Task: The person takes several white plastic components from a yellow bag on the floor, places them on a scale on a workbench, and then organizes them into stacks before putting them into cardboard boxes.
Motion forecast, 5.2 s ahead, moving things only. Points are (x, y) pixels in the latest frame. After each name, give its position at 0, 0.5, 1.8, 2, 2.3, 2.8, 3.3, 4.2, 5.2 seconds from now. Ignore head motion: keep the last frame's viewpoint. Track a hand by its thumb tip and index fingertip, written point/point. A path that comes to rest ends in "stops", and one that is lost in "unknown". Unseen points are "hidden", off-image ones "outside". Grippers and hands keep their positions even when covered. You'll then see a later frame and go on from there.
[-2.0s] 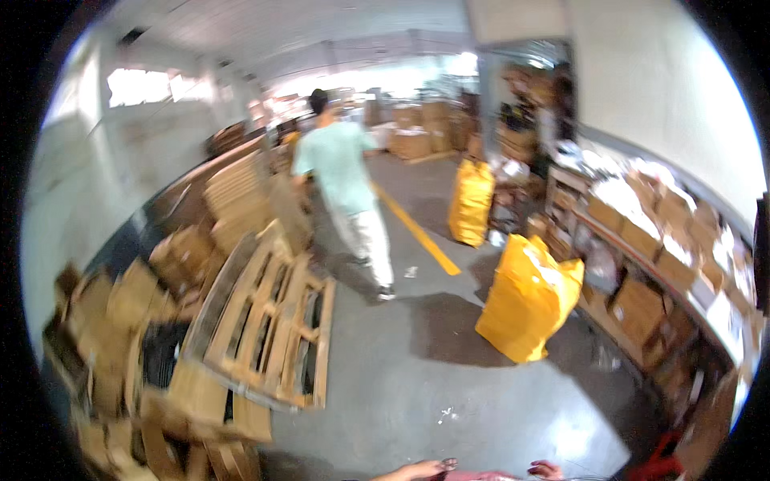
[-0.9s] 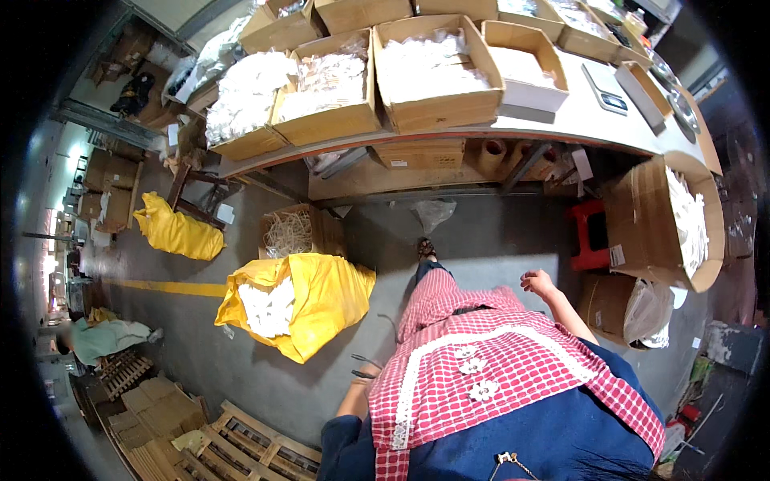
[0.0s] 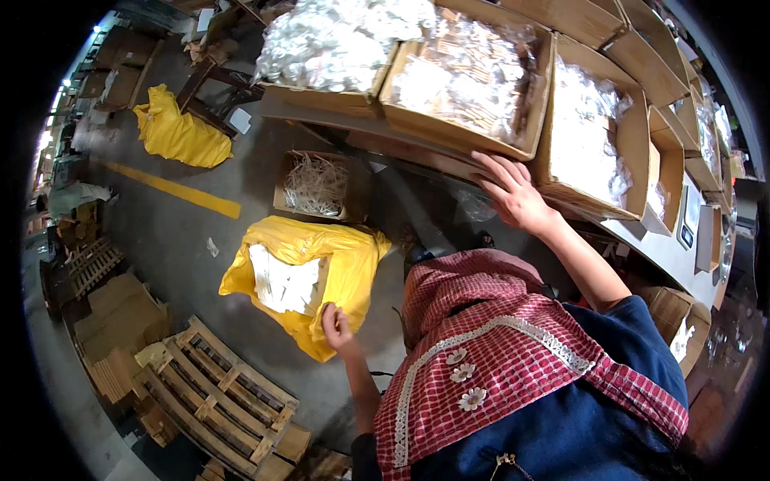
open yellow woven bag: (307, 283) (309, 278) (301, 291) (308, 299) (300, 313) stops
stack of white fan-shaped plastic parts: hidden hidden hidden hidden hidden (288, 298) (287, 304) (282, 297) (244, 378)
left hand: (343, 312)/(335, 302) (321, 279)/(297, 275) (292, 306)/(277, 310) (286, 323)/(288, 323) (285, 318)/(277, 317) (269, 290)/(263, 285) (270, 287)/(274, 284) (276, 295)/(278, 288) (245, 387)/(234, 380)
right hand: (499, 198)/(480, 176) (490, 199)/(472, 175) (481, 239)/(473, 210) (493, 253)/(488, 237) (530, 274)/(528, 265) (518, 310)/(517, 304) (508, 307)/(509, 304) (504, 312)/(509, 302) (504, 282)/(505, 280)

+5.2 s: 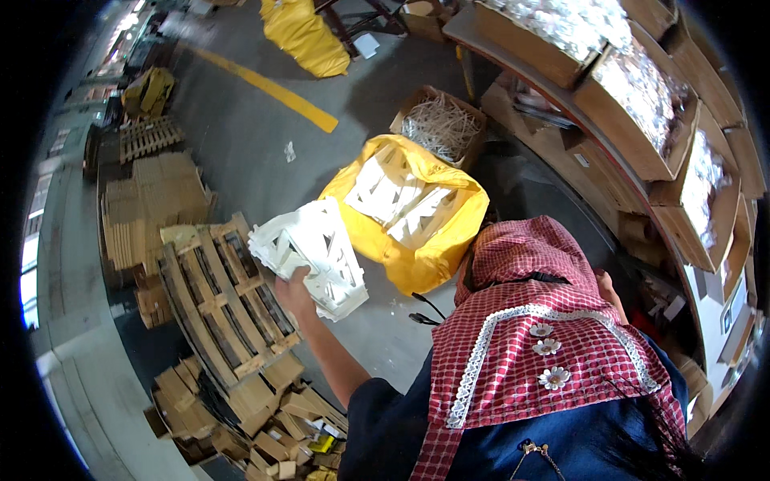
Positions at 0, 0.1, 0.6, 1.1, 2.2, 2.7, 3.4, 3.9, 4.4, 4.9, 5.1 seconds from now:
open yellow woven bag: (407, 210) (407, 210) (403, 216) (397, 228) stops
stack of white fan-shaped plastic parts: (312, 256) (318, 270) (371, 331) (358, 346) (382, 385) (375, 379) (368, 368) (369, 368) (372, 358) (353, 338) (343, 321)
stack of white fan-shaped plastic parts: hidden hidden (425, 220) (436, 216) (398, 140) (524, 141) (517, 170) (457, 175) (455, 163) (466, 151) (479, 145)
left hand: (310, 266)/(296, 256) (315, 276)/(302, 265) (367, 349)/(353, 335) (365, 367)/(350, 360) (386, 404)/(380, 394) (374, 399)/(370, 390) (367, 397)/(363, 381) (366, 401)/(362, 385) (368, 391)/(362, 377) (345, 370)/(341, 356) (331, 355)/(331, 339)
right hand: (589, 272)/(587, 272) (588, 264)/(588, 263) (472, 190)/(461, 185) (470, 198)/(451, 182) (468, 145)/(452, 112) (578, 159)/(568, 127) (578, 186)/(555, 157) (540, 177)/(501, 166) (539, 149)/(501, 156) (555, 159)/(513, 155) (562, 166)/(526, 151)

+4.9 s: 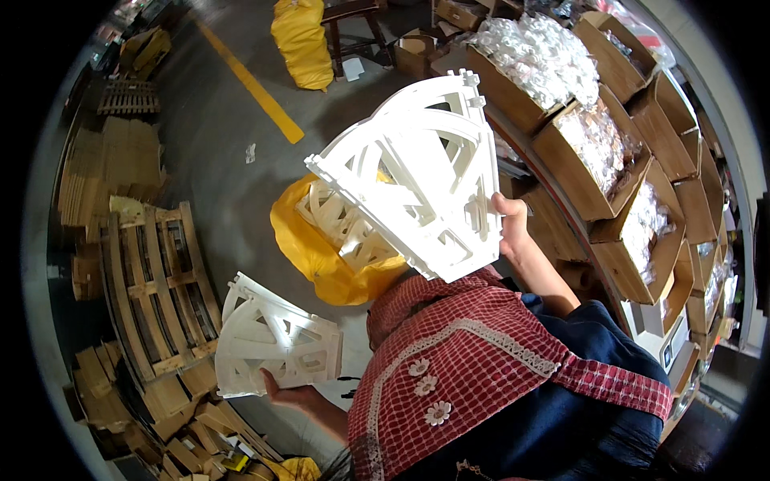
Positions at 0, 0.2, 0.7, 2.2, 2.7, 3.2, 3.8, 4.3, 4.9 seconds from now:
stack of white fan-shaped plastic parts: (274, 340) (268, 321) (230, 238) (295, 222) (328, 219) (351, 190) (366, 181) (464, 140) (488, 136)
stack of white fan-shaped plastic parts: (419, 174) (438, 164) (542, 129) (514, 43) (448, 138) (506, 172) (563, 261) (659, 293) (680, 238)
left hand: (262, 371)/(260, 358) (251, 351)/(252, 338) (220, 259)/(208, 250) (285, 243)/(281, 221) (307, 240)/(312, 218) (319, 201)/(326, 189) (337, 185)/(348, 177) (418, 119)/(431, 118) (458, 95)/(466, 108)
right hand: (498, 195)/(460, 189) (503, 202)/(473, 187) (556, 195)/(569, 174) (496, 131)/(558, 107) (489, 200)/(504, 172) (526, 286)/(514, 263) (513, 313)/(522, 283) (585, 347)/(599, 335) (596, 328)/(604, 321)

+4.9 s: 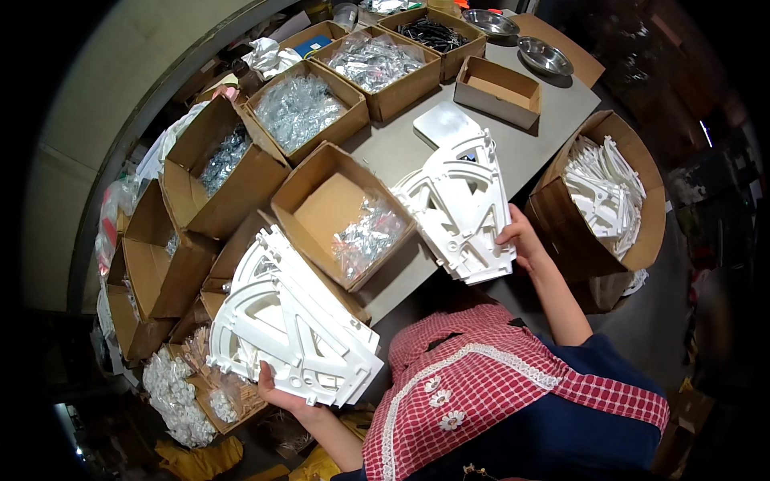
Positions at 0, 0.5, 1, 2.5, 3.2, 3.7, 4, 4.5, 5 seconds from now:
stack of white fan-shaped plastic parts: (292, 325) (287, 384) (295, 396) (295, 392) (297, 386) (297, 383) (298, 379) stops
stack of white fan-shaped plastic parts: (460, 208) (414, 157) (413, 135) (413, 135) (411, 145) (413, 156) (413, 160) (416, 165) (420, 162)
small digital scale: (448, 130) (448, 130) (456, 146) (504, 90) (510, 92) stops
small empty cardboard box: (497, 91) (497, 91) (497, 91) (523, 58) stops
left hand: (259, 363)/(264, 337) (276, 421)/(272, 401) (292, 433)/(287, 418) (287, 431)/(286, 416) (288, 430)/(285, 411) (288, 428)/(286, 409) (288, 424)/(283, 405) stops
right hand: (499, 235)/(493, 208) (439, 188)/(448, 207) (422, 133)/(412, 125) (502, 109)/(497, 111) (452, 216)/(441, 206) (453, 168)/(449, 158) (433, 184)/(416, 159) (456, 184)/(431, 166) (491, 200)/(470, 198)

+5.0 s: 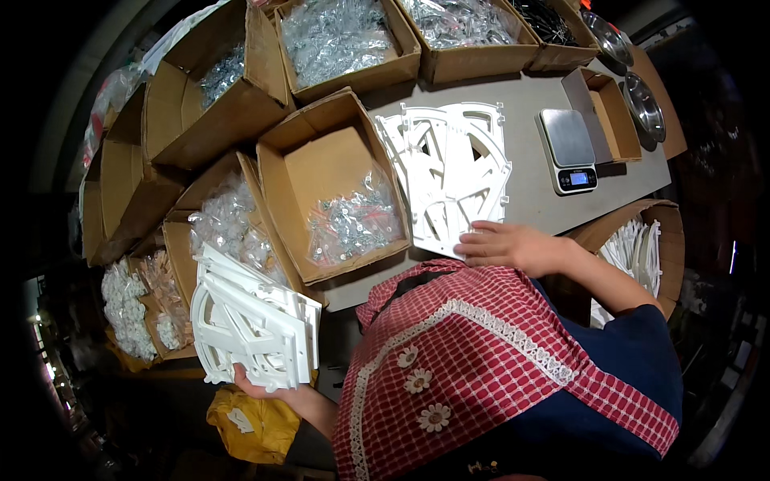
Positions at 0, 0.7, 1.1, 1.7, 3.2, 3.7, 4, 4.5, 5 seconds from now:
stack of white fan-shaped plastic parts: (253, 322) (231, 326) (208, 346) (194, 360) (228, 437) outside stops
stack of white fan-shaped plastic parts: (448, 177) (431, 193) stops
left hand: (233, 366)/(231, 342) (226, 371)/(221, 335) (199, 392)/(183, 350) (205, 380)/(183, 349) (268, 470)/(237, 462) outside outside outside outside
right hand: (494, 244)/(476, 234) (322, 291)/(241, 250) (367, 396)/(318, 414) (314, 371)/(219, 368) (257, 383)/(229, 392) (247, 443)/(231, 453) (244, 437)/(234, 446) (272, 422)/(268, 407) (263, 436)/(227, 451)

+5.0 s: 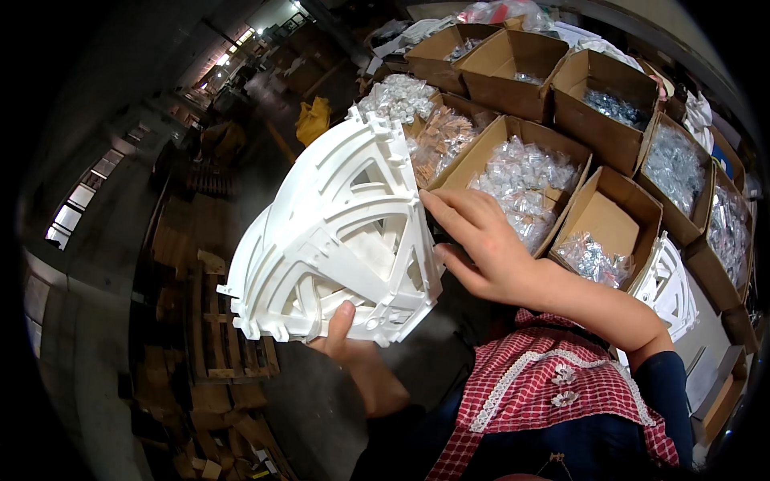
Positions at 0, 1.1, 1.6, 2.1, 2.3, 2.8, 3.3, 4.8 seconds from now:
stack of white fan-shaped plastic parts: (340, 238) (291, 253) (318, 226) (449, 166) (462, 151) (490, 159) (510, 184) (540, 160)
left hand: (343, 311)/(293, 279) (295, 316)/(262, 298) (304, 276)/(295, 245) (408, 216)/(417, 182) (437, 206)/(438, 167) (454, 202)/(469, 161) (464, 206)/(487, 168) (436, 222)/(491, 210)
right hand: (449, 244)/(434, 199) (483, 285)/(482, 274) (531, 259)/(526, 246) (499, 232)/(522, 149) (505, 226)/(543, 155) (524, 211)/(523, 150) (559, 234)/(553, 193) (657, 302)/(635, 342)

